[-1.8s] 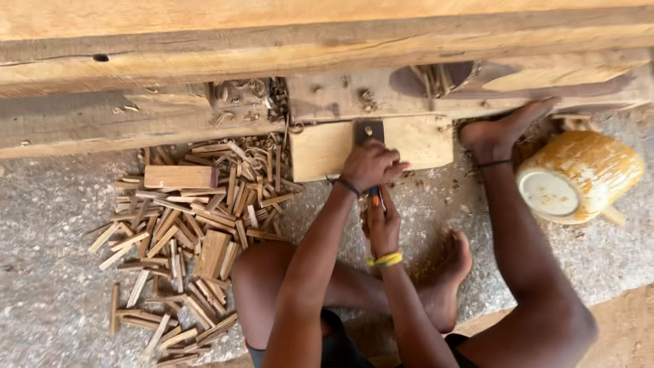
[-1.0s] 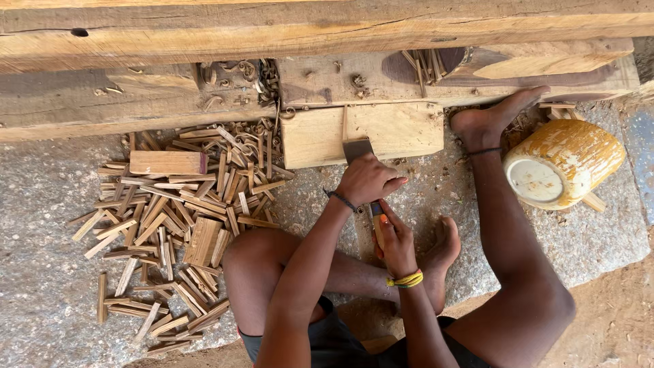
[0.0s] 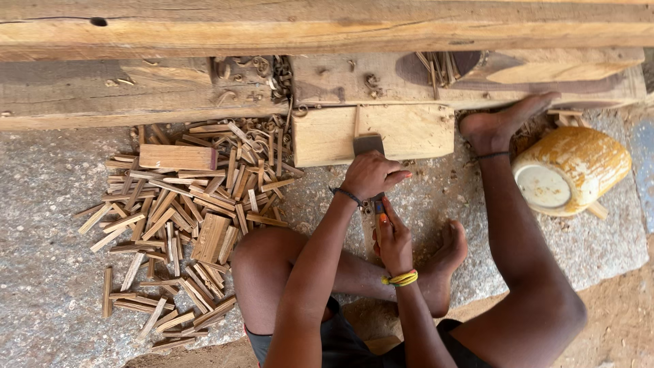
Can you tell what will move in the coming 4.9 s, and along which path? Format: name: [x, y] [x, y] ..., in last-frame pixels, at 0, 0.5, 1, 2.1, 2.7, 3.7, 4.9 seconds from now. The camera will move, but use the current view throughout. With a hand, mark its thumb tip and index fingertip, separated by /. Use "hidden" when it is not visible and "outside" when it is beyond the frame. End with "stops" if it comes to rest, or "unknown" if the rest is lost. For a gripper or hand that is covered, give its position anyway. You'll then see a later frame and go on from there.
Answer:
wide-bladed chisel with wooden handle: [376, 192] [373, 180] [369, 162] [407, 195] [374, 191] [374, 194] [371, 186]
left hand: [409, 176]/[398, 174] [406, 166]/[389, 165] [404, 143]/[385, 144] [348, 143]/[336, 129] [396, 175]/[391, 154] [412, 193]/[395, 188] [408, 179]/[389, 180]
right hand: [383, 218]/[384, 199] [377, 205]/[380, 188] [372, 184]/[375, 167] [407, 220]/[414, 205] [385, 219]/[384, 201] [389, 217]/[384, 204] [377, 212]/[379, 197]

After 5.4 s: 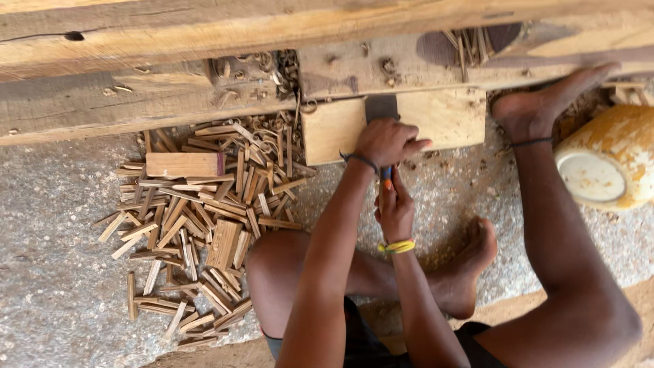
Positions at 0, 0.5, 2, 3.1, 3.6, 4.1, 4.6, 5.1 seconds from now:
wide-bladed chisel with wooden handle: [385, 155] [414, 177] [389, 192] [387, 165] [420, 198] [419, 194] [418, 182] [416, 182]
thin wooden stick: [368, 119] [368, 119] [368, 119] hidden [360, 118] [349, 111] [432, 62] hidden
left hand: [429, 143]/[401, 148] [462, 180]/[443, 173] [429, 185]/[418, 184] [418, 157]/[404, 153] [367, 137]/[348, 129] [346, 127]/[331, 120] [417, 82]/[406, 82] [447, 116]/[435, 97]
right hand: [388, 183]/[392, 165] [419, 211]/[420, 190] [396, 221]/[398, 202] [394, 192]/[397, 173] [421, 226]/[415, 219] [421, 223]/[415, 216] [421, 216]/[417, 207] [419, 214]/[411, 210]

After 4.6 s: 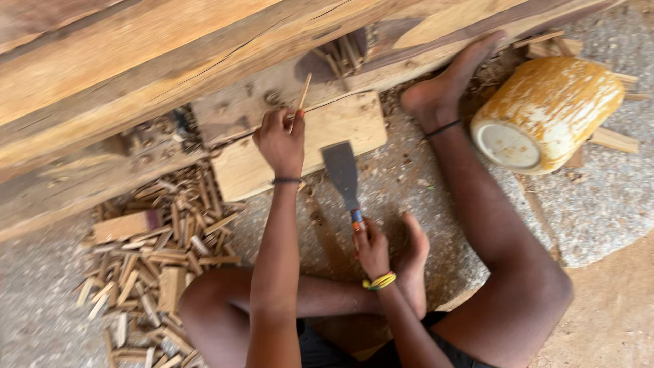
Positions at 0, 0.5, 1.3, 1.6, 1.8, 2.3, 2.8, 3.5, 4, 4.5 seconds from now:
left hand: [301, 112]/[293, 115] [332, 134]/[316, 122] [185, 366]/[181, 363] [203, 358]/[173, 358] [205, 348]/[174, 345] [198, 347]/[170, 344] [145, 324]/[118, 323] [190, 345]/[182, 339] [148, 307]/[139, 307] [162, 331]/[157, 329]
right hand: [358, 228]/[358, 220] [355, 227]/[351, 224] [343, 226]/[345, 226] [340, 222]/[345, 224] [339, 219]/[344, 222] [347, 225]/[349, 224] [348, 226]/[351, 228] [346, 221]/[350, 222] [346, 224]/[350, 226] [347, 227]/[351, 229]

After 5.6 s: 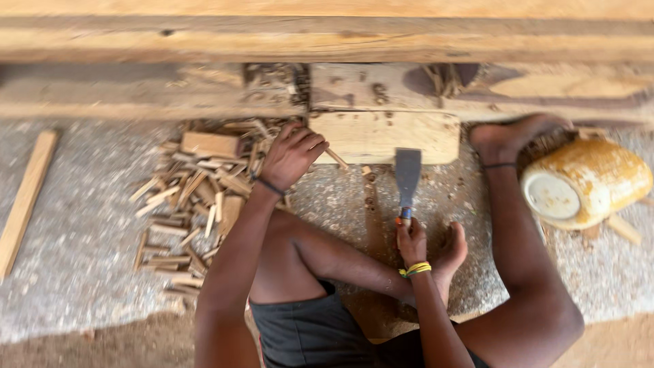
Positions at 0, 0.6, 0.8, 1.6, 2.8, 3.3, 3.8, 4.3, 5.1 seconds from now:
wide-bladed chisel with wooden handle: [407, 198] [400, 195] [403, 197] [401, 196] [393, 194] [376, 195] [372, 196] [371, 195] [370, 189]
thin wooden stick: [335, 156] [352, 130] [313, 133] [354, 115] stops
left hand: [313, 151]/[322, 145] [342, 128]/[344, 125] [289, 135]/[298, 128] [340, 123]/[344, 107] [388, 168]/[387, 133] [405, 202]/[388, 201] [403, 202]/[388, 200] [400, 200]/[380, 198] [397, 196]/[379, 192]
right hand: [400, 224]/[399, 228] [394, 221]/[393, 224] [393, 221]/[394, 224] [392, 219]/[393, 224] [390, 219]/[399, 209] [386, 221]/[383, 212] [385, 221]/[381, 212] [377, 221]/[376, 212] [374, 213]/[376, 204]

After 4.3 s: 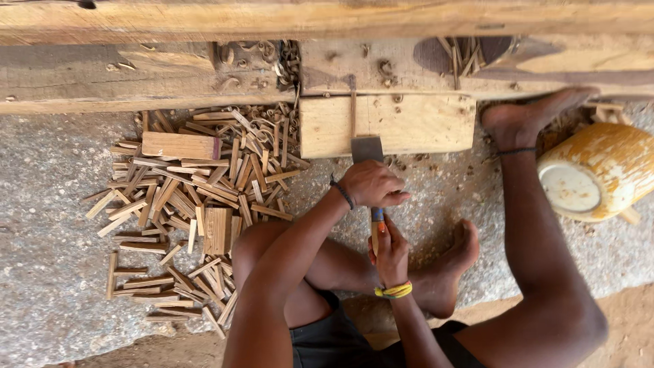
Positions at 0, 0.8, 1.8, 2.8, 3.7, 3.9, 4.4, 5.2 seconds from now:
wide-bladed chisel with wooden handle: [374, 193] [371, 183] [390, 157] [383, 187] [379, 183] [378, 180] [377, 167] [369, 146]
left hand: [408, 200]/[384, 195] [403, 191]/[381, 185] [434, 163]/[424, 159] [422, 191]/[412, 186] [418, 186]/[396, 186] [418, 186]/[394, 184] [417, 177]/[393, 172] [395, 143]/[382, 143]
right hand: [384, 226]/[380, 211] [379, 214]/[378, 199] [388, 187]/[377, 186] [399, 213]/[392, 204] [389, 211]/[384, 201] [387, 209]/[381, 201] [387, 197]/[377, 190] [374, 170]/[365, 167]

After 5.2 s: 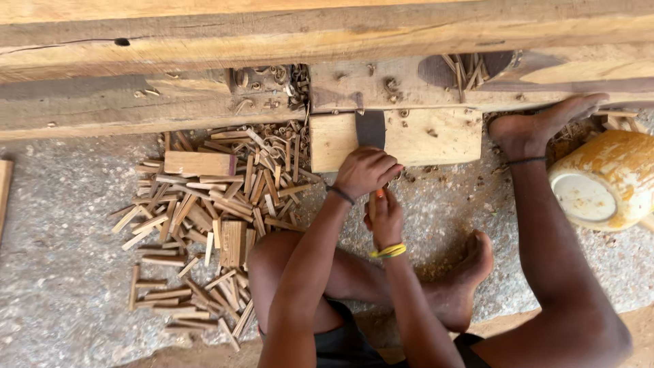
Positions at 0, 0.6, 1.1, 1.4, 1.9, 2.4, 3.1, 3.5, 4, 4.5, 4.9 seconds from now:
wide-bladed chisel with wooden handle: [376, 169] [403, 203] [396, 203] [397, 206] [384, 207] [382, 207] [378, 185] [376, 166] [397, 193] [391, 207] [389, 205]
left hand: [401, 166]/[389, 166] [366, 157]/[360, 138] [369, 152]/[364, 136] [369, 157]/[361, 122] [421, 211]/[420, 188] [417, 202]/[403, 196] [417, 180]/[399, 176] [414, 161]/[390, 158] [435, 190]/[424, 184] [426, 198]/[411, 198] [425, 196]/[410, 197]
right hand: [381, 192]/[372, 188] [405, 232]/[396, 227] [401, 232]/[394, 225] [401, 234]/[396, 225] [395, 237]/[390, 225] [393, 237]/[386, 229] [384, 213]/[378, 201] [379, 200]/[373, 193] [405, 222]/[394, 218] [400, 234]/[393, 227] [401, 234]/[395, 226]

